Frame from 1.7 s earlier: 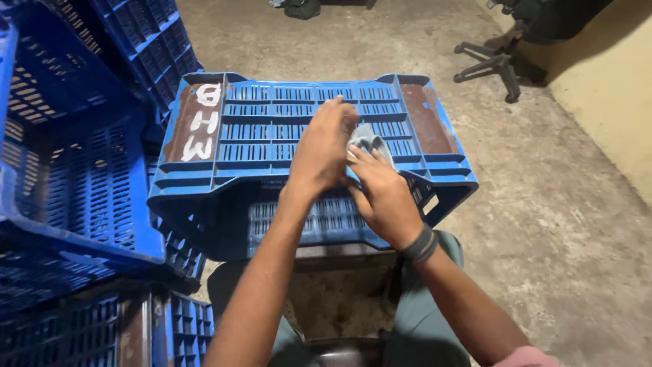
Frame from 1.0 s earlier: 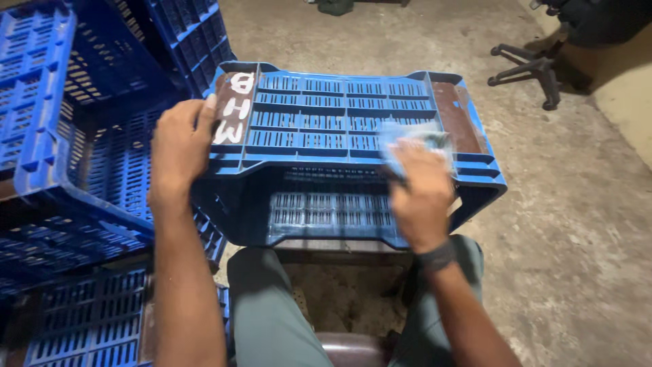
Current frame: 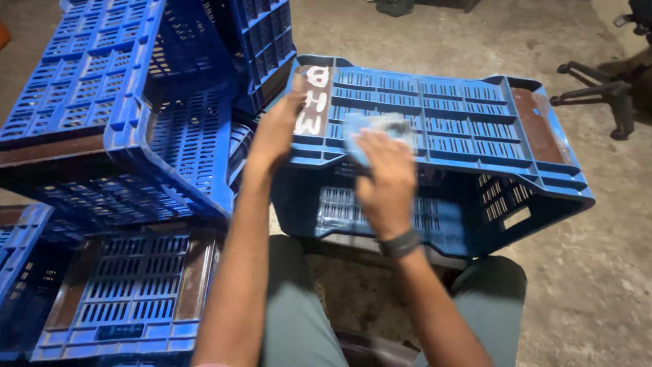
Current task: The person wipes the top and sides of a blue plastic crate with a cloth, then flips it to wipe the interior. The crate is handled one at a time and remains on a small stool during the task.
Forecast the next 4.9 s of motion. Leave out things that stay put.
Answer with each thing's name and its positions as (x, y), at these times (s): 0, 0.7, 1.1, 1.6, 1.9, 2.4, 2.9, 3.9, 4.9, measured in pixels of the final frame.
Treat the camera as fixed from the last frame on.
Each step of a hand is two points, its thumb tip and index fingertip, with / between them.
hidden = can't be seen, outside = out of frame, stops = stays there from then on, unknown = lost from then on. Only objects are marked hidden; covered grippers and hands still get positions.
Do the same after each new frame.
light blue cloth: (377, 136) (423, 144) (334, 136) (311, 108) (313, 70) (313, 110) (304, 78) (298, 128) (374, 124)
left hand: (293, 86)/(303, 92) (312, 99)/(307, 96) (308, 97)/(305, 97) (282, 92)/(281, 71) (291, 96)/(279, 70) (291, 94)/(281, 74) (288, 92)/(277, 75) (250, 92)/(272, 77) (270, 90)/(288, 95)
right hand: (367, 170)/(360, 134) (405, 174)/(401, 148) (311, 169)/(310, 145) (307, 137)/(296, 120) (299, 90)/(294, 68) (317, 139)/(294, 124) (314, 107)/(298, 88) (300, 172)/(282, 155) (392, 146)/(368, 129)

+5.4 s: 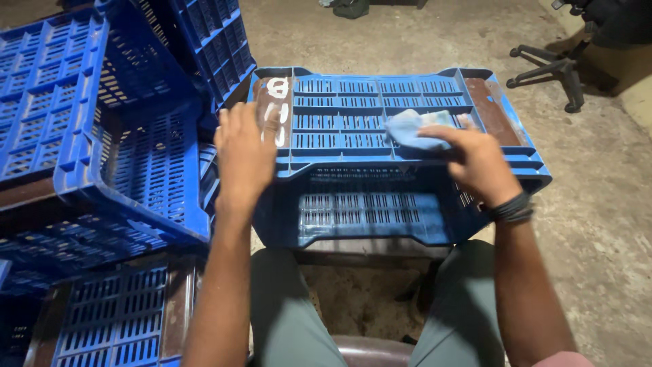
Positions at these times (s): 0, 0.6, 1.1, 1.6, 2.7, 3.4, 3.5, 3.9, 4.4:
blue plastic crate marked MHB: (389, 155) (369, 146) (383, 150) (375, 148) stops
light blue cloth: (423, 131) (466, 120) (314, 113) (439, 103) (438, 79) (366, 80) (396, 80) (351, 70) (301, 78)
left hand: (274, 110)/(256, 107) (320, 110)/(301, 105) (287, 96)/(278, 87) (288, 92)/(286, 90) (296, 89)/(292, 91) (292, 89)/(290, 92) (294, 89)/(290, 90) (294, 92)/(287, 91) (294, 95)/(295, 98)
right hand: (454, 158)/(421, 131) (503, 159)/(466, 130) (302, 163)/(287, 135) (461, 139)/(431, 109) (454, 99)/(431, 79) (390, 102)/(360, 93) (419, 109)/(394, 89) (368, 95)/(346, 72) (332, 91)/(297, 82)

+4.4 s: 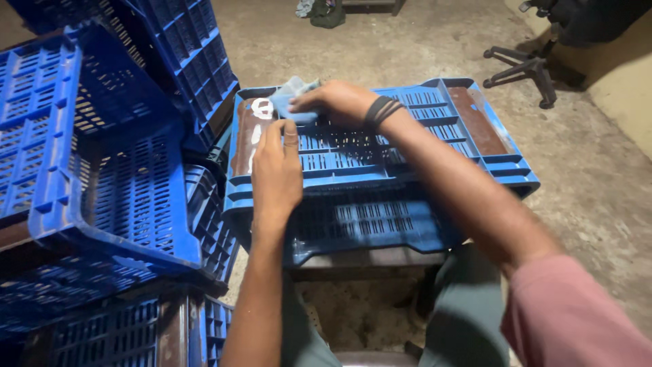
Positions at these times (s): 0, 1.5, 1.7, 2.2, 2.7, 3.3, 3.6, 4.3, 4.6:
light blue cloth: (293, 100) (473, 106) (491, 133) (469, 91) (498, 136) (478, 103) (512, 132) (369, 158) (465, 147)
left hand: (291, 122)/(290, 123) (294, 119)/(296, 126) (295, 121)/(296, 127) (296, 126)/(293, 128) (297, 127)/(294, 125) (295, 125)/(292, 125) (293, 123)/(285, 122) (293, 128)/(290, 130) (274, 128)/(268, 119)
right hand: (325, 110)/(290, 104) (521, 138)/(476, 117) (514, 168)/(495, 134) (486, 113)/(464, 89) (529, 162)/(499, 145) (499, 127)/(473, 110) (541, 164)/(507, 142) (401, 211)/(363, 174) (473, 191)/(453, 155)

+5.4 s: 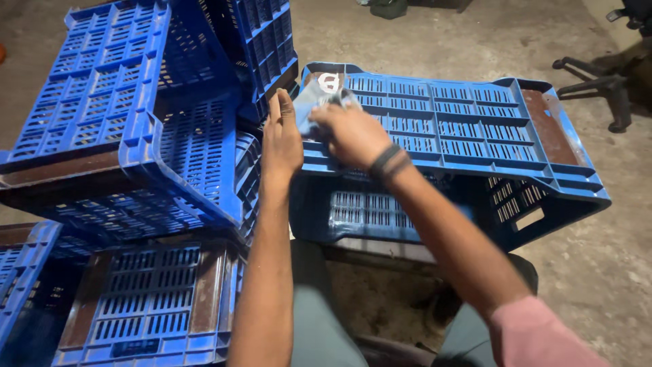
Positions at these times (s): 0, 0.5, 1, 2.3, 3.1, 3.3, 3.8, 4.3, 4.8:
light blue cloth: (320, 104) (309, 85) (312, 84) (360, 127) (456, 118) (384, 111) (509, 113) (377, 88) (481, 82)
left hand: (281, 95)/(281, 89) (277, 95)/(283, 91) (292, 102)/(283, 93) (336, 97)/(332, 85) (386, 114)/(361, 94) (376, 110)/(362, 98) (381, 110)/(363, 94) (376, 108)/(350, 79) (375, 106)/(350, 78)
right hand: (334, 142)/(314, 118) (321, 115)/(312, 109) (328, 111)/(308, 98) (389, 176)/(356, 141) (461, 162)/(453, 121) (386, 152)/(363, 129) (539, 157)/(504, 129) (366, 119)/(354, 100) (520, 103)/(481, 93)

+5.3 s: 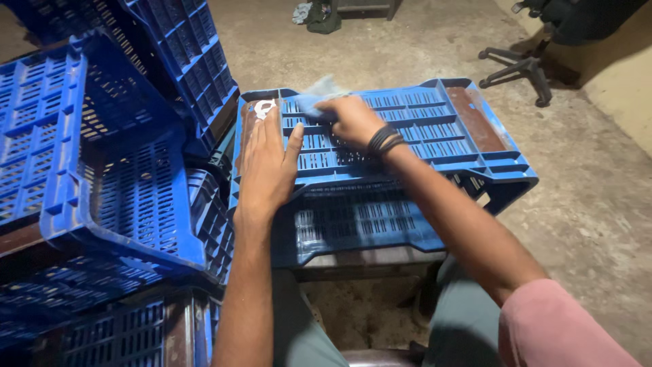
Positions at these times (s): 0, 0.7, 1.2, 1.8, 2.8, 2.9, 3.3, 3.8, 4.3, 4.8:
blue plastic crate marked MHB: (377, 168) (372, 167) (377, 164) (377, 165) (370, 157) (368, 161) (357, 171) (359, 164) (362, 165) (354, 167)
light blue cloth: (320, 99) (469, 137) (351, 170) (530, 203) (505, 158) (503, 153) (493, 136) (539, 105) (488, 127) (466, 109)
left hand: (299, 129)/(275, 107) (296, 122)/(270, 101) (296, 115)/(268, 96) (237, 211)/(243, 203) (178, 153)/(221, 144) (195, 152)/(233, 146) (215, 144)/(240, 148) (148, 133)/(179, 138) (312, 120)/(313, 117) (320, 136)/(297, 123)
right hand: (339, 123)/(317, 106) (514, 189)/(465, 151) (404, 225)/(358, 191) (535, 211)/(543, 207) (511, 136)/(498, 138) (500, 140)/(490, 142) (494, 139)/(490, 132) (568, 99)/(561, 86) (497, 154)/(480, 116) (465, 129)/(453, 106)

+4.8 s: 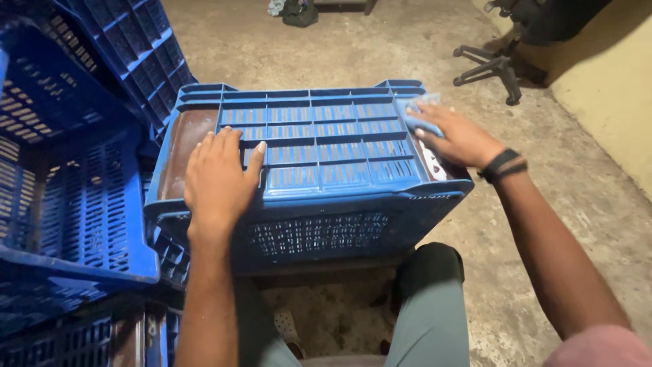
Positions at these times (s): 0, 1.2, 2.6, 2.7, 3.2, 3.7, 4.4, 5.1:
blue plastic crate marked MHB: (309, 175) (311, 170) (310, 174) (310, 175) (312, 180) (319, 178) (323, 177) (331, 178)
light blue cloth: (421, 115) (427, 113) (444, 150) (445, 152) (464, 161) (341, 185) (308, 192) (345, 167)
left hand: (262, 146)/(236, 131) (249, 150)/(231, 140) (250, 146)/(228, 139) (248, 145)/(228, 139) (229, 133)/(209, 127) (197, 133)/(178, 126) (192, 133)/(178, 135) (177, 132)/(185, 132)
right hand: (419, 136)/(409, 112) (432, 125)/(432, 99) (486, 171)/(435, 167) (492, 172)/(441, 171) (488, 178)/(469, 145) (328, 219)/(310, 171) (310, 232)/(290, 191) (347, 202)/(336, 162)

